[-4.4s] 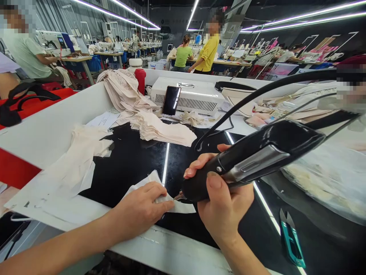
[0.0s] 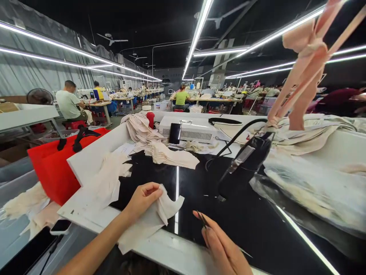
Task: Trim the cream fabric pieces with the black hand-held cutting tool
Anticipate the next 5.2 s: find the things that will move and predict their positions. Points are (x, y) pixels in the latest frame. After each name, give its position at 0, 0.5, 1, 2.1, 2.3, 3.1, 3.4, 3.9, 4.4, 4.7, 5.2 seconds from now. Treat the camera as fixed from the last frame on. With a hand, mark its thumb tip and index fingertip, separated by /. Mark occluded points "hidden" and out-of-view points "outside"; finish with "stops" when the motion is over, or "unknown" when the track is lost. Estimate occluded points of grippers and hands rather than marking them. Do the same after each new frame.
teal thread snips: (204, 222) (172, 199) (170, 200) (170, 200) (170, 201) stops
cream fabric piece: (153, 216) (157, 216) (155, 217) (155, 217) (155, 218) (154, 219) (155, 220) (155, 221) stops
left hand: (165, 190)/(165, 193) (167, 191)/(165, 196) (169, 193)/(166, 198) (168, 192)/(166, 197) (168, 192)/(166, 197) (168, 193)/(165, 198) (168, 194)/(166, 200) (168, 196)/(166, 201) (168, 198)/(166, 203) (168, 198)/(166, 203) (168, 202)/(167, 205)
right hand: (202, 223)/(188, 212) (175, 202)/(166, 203) (171, 203)/(164, 206) (172, 203)/(165, 208) stops

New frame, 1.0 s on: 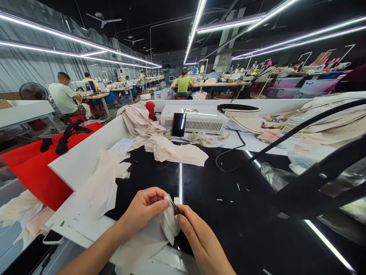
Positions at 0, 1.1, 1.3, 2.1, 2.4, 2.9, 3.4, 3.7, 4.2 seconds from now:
left hand: (173, 202)/(169, 204) (173, 200)/(170, 203) (173, 200)/(170, 203) (172, 201)/(169, 204) (173, 202)/(170, 206) (173, 204)/(170, 208) (172, 205)/(170, 209) (172, 206)/(170, 210) (173, 210)/(171, 213)

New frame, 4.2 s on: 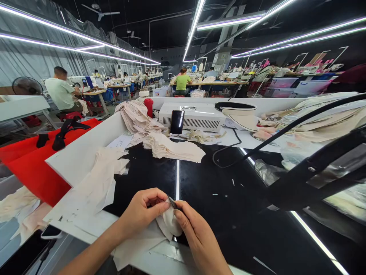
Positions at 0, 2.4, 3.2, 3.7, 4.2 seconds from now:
cream fabric piece: (156, 229) (169, 236) (163, 197) (181, 145) (178, 149)
left hand: (170, 204)/(169, 207) (187, 205)/(184, 208) (170, 178)/(166, 189) (168, 128)/(163, 135) (163, 132)/(161, 132)

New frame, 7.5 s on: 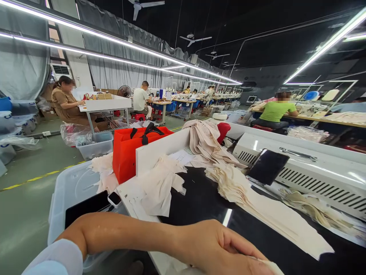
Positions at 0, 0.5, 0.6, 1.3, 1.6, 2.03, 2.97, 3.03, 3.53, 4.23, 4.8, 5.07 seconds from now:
cream fabric piece: (269, 268) (234, 265) (234, 255) outside outside outside outside outside (234, 272) (231, 269) (230, 265) (230, 265)
left hand: outside (272, 249)/(272, 266) (270, 238)/(263, 253) outside (242, 274)/(245, 252) outside outside outside outside outside outside outside

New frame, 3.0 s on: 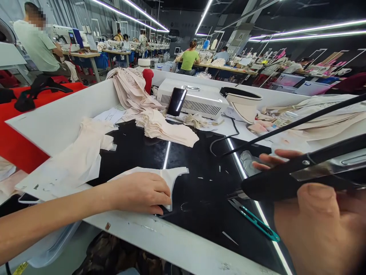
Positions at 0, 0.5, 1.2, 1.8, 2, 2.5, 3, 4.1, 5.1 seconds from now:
black hand-held cutting tool: (315, 173) (289, 196) (266, 196) (263, 196) (262, 196) (261, 196) (262, 194) (268, 186) (266, 184)
cream fabric piece: (163, 179) (157, 178) (155, 177) (154, 175) stops
left hand: (163, 211)/(165, 206) (171, 207)/(163, 210) (172, 205)/(170, 210) (171, 198)/(171, 202) (170, 198)/(168, 207) (163, 200)/(171, 204) stops
right hand: (298, 166)/(326, 146) (258, 188)/(279, 150) (225, 183)/(239, 158) (221, 185)/(236, 160) (221, 185)/(237, 160) (217, 186)/(228, 161) (216, 186)/(241, 158) (211, 179)/(238, 155) (203, 177)/(233, 152)

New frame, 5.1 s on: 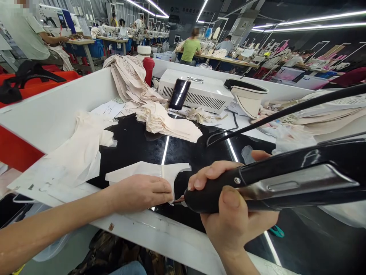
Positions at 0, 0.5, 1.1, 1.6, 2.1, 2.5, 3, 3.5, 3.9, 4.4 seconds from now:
black hand-held cutting tool: (280, 183) (355, 182) (299, 162) (296, 162) (311, 162) (293, 161) (301, 163) (316, 171) (324, 177) (335, 178)
cream fabric piece: (154, 172) (155, 190) (146, 197) (146, 197) (145, 197) (144, 198) (145, 197) (145, 197) (149, 198) (152, 201)
left hand: (167, 198)/(174, 199) (164, 218)/(169, 217) (187, 197)/(192, 195) (181, 195)/(185, 192) (181, 195)/(184, 191) (180, 195)/(185, 191) (181, 194)/(183, 192) (182, 195)/(185, 191) (178, 195)/(183, 193) (168, 194)/(174, 196)
right hand: (218, 178)/(253, 151) (271, 174)/(321, 151) (242, 162)/(271, 158) (232, 162)/(268, 157) (243, 160)/(275, 161) (232, 160)/(267, 159) (242, 161)/(275, 158) (257, 171)/(279, 165) (259, 176)/(283, 165) (258, 176)/(302, 154)

